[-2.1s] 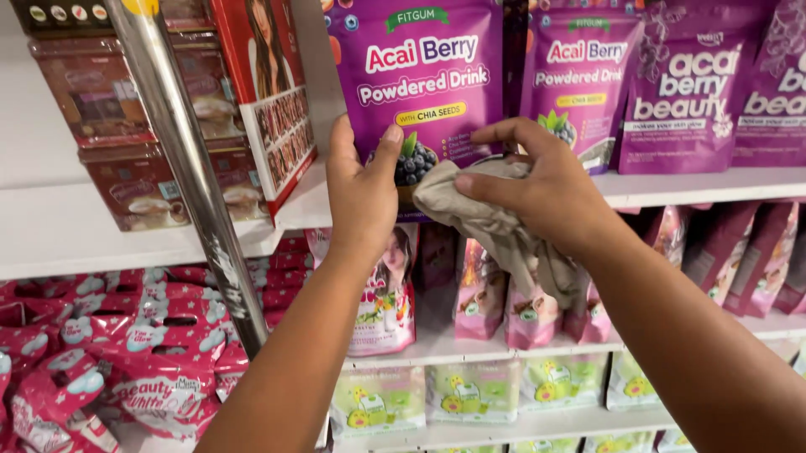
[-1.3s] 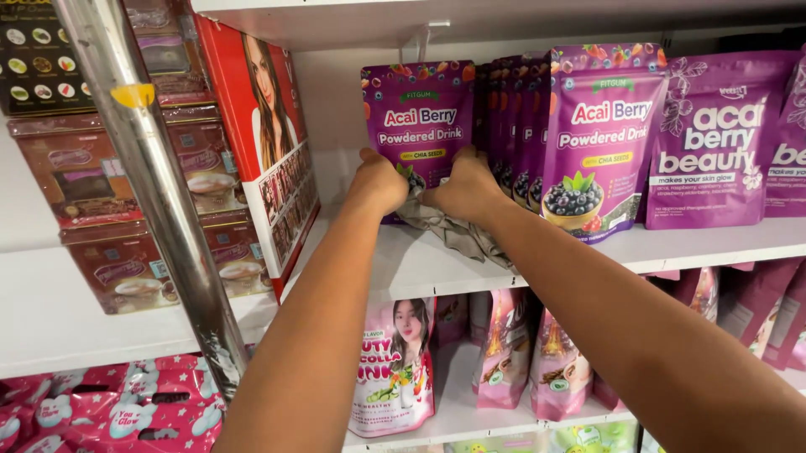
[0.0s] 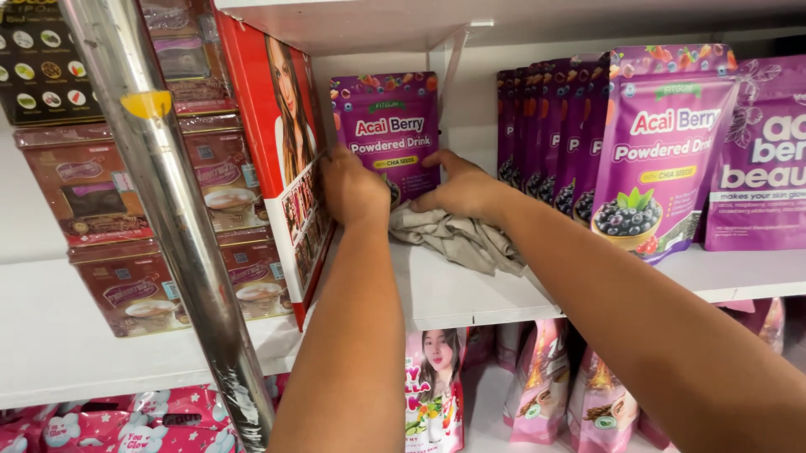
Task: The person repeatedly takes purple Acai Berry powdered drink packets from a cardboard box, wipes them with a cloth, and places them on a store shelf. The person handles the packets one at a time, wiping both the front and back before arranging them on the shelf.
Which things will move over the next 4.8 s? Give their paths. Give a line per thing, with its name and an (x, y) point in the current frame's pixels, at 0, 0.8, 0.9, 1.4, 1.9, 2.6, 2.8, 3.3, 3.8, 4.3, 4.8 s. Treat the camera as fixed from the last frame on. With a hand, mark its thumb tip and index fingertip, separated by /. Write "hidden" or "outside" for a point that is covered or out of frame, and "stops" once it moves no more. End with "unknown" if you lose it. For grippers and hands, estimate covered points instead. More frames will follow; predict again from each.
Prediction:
beige wiping cloth: (453, 237) (459, 244) (459, 246) (461, 248) (466, 257) (435, 232) (449, 279) (539, 439) outside outside outside
left hand: (358, 165)/(342, 152) (397, 209)/(356, 188) (404, 212)/(359, 186) (402, 215)/(364, 174) (400, 220)/(392, 192) (409, 224)/(385, 166) (415, 262)/(394, 198) (509, 433)/(470, 345) outside outside outside
right hand: (416, 212)/(430, 158) (421, 214)/(424, 203) (421, 216)/(424, 200) (415, 217)/(423, 197) (414, 233)/(420, 203) (448, 263)/(423, 184) (466, 310)/(445, 223) outside/(581, 378) outside outside outside

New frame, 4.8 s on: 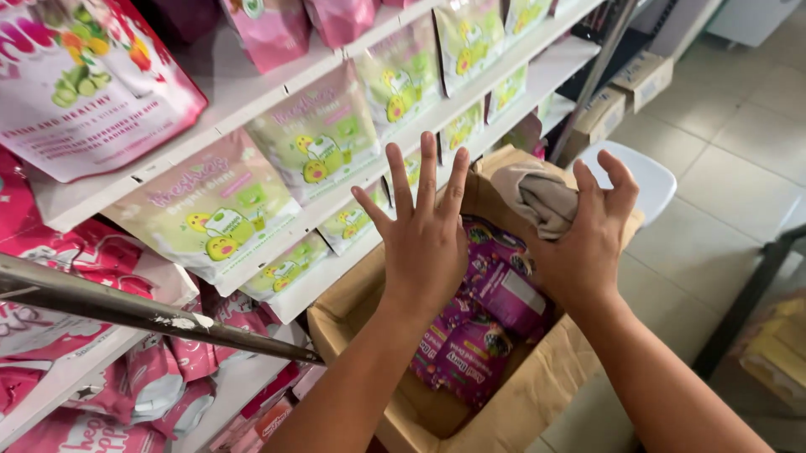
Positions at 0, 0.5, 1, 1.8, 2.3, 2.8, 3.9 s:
beige wiping cloth: (539, 198) (553, 257) (549, 264) (513, 293) (512, 290) (504, 292) (464, 275)
purple Acai Berry drink packet: (514, 299) (514, 299) (514, 299) (514, 299) (514, 299) (513, 279) (429, 233)
left hand: (447, 216)/(465, 149) (503, 253)/(518, 199) (490, 247)/(502, 195) (483, 292)/(494, 252) (494, 286)/(491, 262) (493, 284)/(493, 283) (419, 228)/(434, 231)
right hand: (528, 225)/(580, 161) (545, 277)/(577, 247) (543, 283)/(571, 255) (504, 300)/(526, 297) (505, 294)/(522, 291) (497, 299)/(513, 294) (468, 266)/(474, 253)

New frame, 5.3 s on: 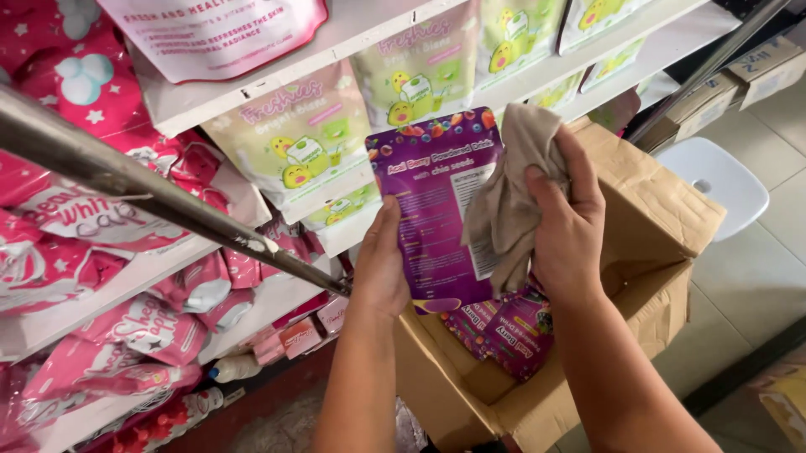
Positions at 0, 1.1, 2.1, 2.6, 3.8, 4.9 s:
beige wiping cloth: (514, 195) (544, 182) (634, 37) (634, 61) (577, 36) (577, 190)
purple Acai Berry drink packet: (441, 211) (597, 223) (588, 210) (619, 224) (542, 214) (602, 211)
left hand: (388, 201)/(413, 194) (457, 200)/(470, 182) (442, 172)/(464, 157) (445, 166)/(474, 150) (402, 164)/(434, 147) (507, 152)/(465, 94)
right hand: (535, 174)/(554, 128) (525, 259)/(531, 199) (627, 83)/(637, 35) (615, 105)/(620, 57) (582, 70)/(582, 14) (562, 78)/(547, 52)

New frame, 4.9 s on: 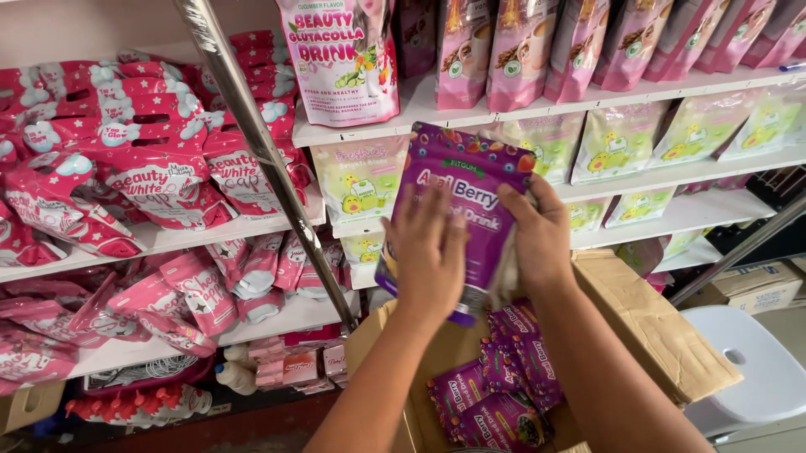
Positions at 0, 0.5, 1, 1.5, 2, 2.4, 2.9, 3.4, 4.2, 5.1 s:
beige wiping cloth: (510, 258) (590, 164) (518, 162) (443, 211) (425, 220) (568, 171) (528, 215) (472, 138) outside outside
purple Acai Berry drink packet: (460, 224) (455, 225) (445, 218) (438, 184) (480, 198) (476, 195) (443, 155) (413, 65) outside outside
left hand: (461, 215)/(450, 183) (404, 205)/(427, 202) (395, 201)/(415, 194) (391, 202)/(410, 191) (426, 206)/(442, 198) (420, 189)/(434, 176) (388, 151)/(405, 142) (352, 63)/(342, 63) outside outside
right hand: (506, 190)/(503, 176) (589, 158)/(594, 166) (526, 169)/(526, 137) (454, 238)/(432, 217) (461, 241)/(440, 226) (585, 162)/(580, 153) (510, 165)/(523, 138) (472, 79)/(470, 89) outside outside

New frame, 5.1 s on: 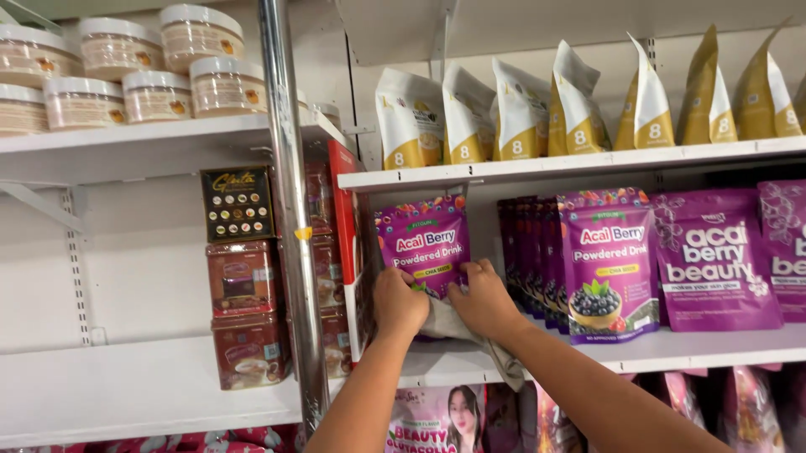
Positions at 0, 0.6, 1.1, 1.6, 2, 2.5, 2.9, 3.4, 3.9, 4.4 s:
beige wiping cloth: (466, 330) (465, 325) (468, 326) (470, 325) (478, 326) (470, 334) (478, 336) (465, 330) (486, 415) outside
left hand: (413, 291)/(407, 282) (421, 299)/(390, 260) (427, 314)/(400, 290) (423, 328)/(404, 305) (428, 332)/(420, 310) (423, 339)/(428, 311) (427, 322)/(424, 308) (430, 317)/(416, 281) (444, 394)/(437, 343) outside/(465, 427)
right hand: (452, 283)/(465, 264) (446, 299)/(448, 270) (453, 297)/(453, 259) (455, 299)/(458, 265) (469, 303)/(476, 276) (464, 312)/(441, 309) (440, 314)/(444, 312) (469, 351)/(466, 313) (512, 449)/(488, 349) outside

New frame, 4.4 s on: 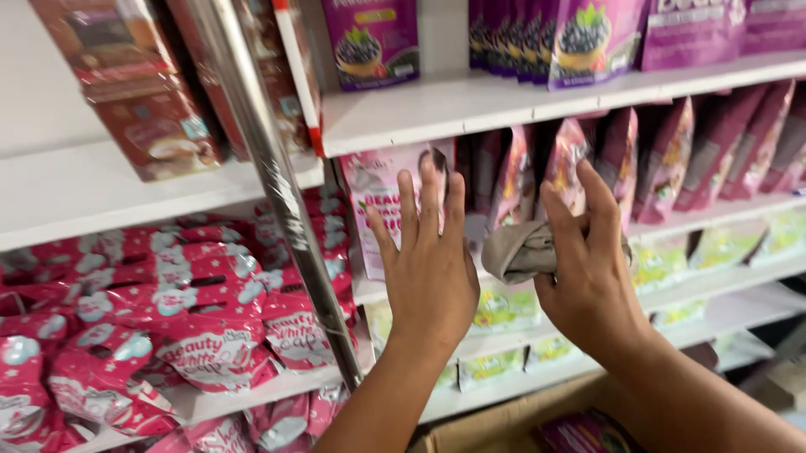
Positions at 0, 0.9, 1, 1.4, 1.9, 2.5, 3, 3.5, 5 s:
beige wiping cloth: (523, 252) (610, 369) (616, 375) (609, 412) outside outside outside outside outside
purple Acai Berry drink packet: (582, 435) (582, 435) (582, 435) (582, 435) (582, 435) (582, 435) (582, 435) (582, 435) (559, 380)
left hand: (456, 247)/(454, 177) (539, 381)/(559, 316) (542, 383)/(563, 319) (538, 389)/(568, 341) (554, 416)/(605, 393) (581, 442)/(633, 437) outside/(627, 448) outside (546, 388)/(546, 392)
right hand: (547, 271)/(546, 190) (636, 396)/(639, 321) (639, 402)/(647, 326) (628, 435)/(662, 372) outside outside outside outside outside

